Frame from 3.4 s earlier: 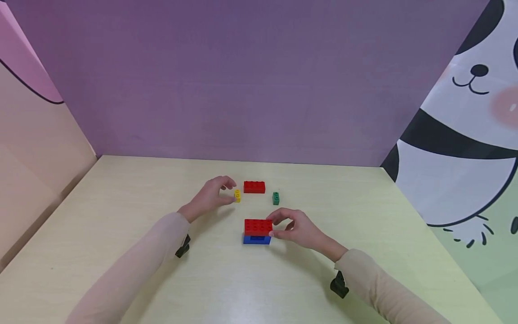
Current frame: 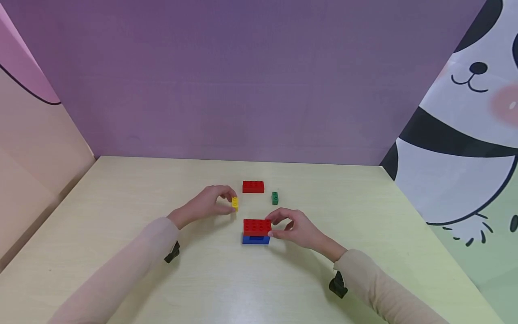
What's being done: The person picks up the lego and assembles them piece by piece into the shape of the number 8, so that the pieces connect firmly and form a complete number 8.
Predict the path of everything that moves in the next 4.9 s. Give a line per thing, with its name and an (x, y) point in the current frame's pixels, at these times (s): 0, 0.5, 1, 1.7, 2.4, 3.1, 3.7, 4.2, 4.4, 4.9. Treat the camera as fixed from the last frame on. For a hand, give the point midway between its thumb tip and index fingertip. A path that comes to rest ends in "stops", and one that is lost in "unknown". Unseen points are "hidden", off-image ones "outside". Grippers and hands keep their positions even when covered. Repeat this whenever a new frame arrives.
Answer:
small yellow lego brick: (235, 203) (239, 206) (244, 212) (247, 220) stops
left hand: (246, 204) (251, 207) (255, 212) (257, 219) stops

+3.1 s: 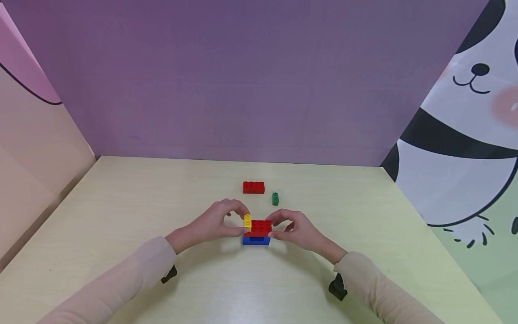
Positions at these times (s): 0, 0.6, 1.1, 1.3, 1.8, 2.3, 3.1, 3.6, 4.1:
right hand: (277, 224) (277, 224) (277, 224) (278, 224) (278, 224) (278, 225) (278, 224) (281, 219) (288, 202)

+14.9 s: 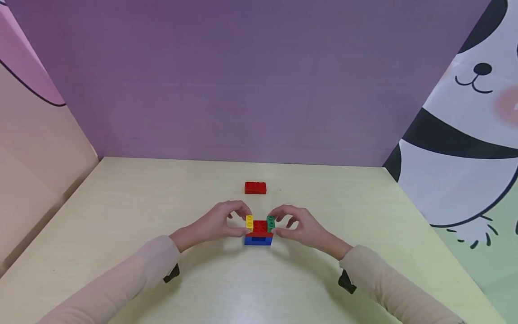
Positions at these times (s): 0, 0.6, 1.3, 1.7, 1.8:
left hand: (260, 222) (260, 222) (251, 221) (251, 211) (252, 207)

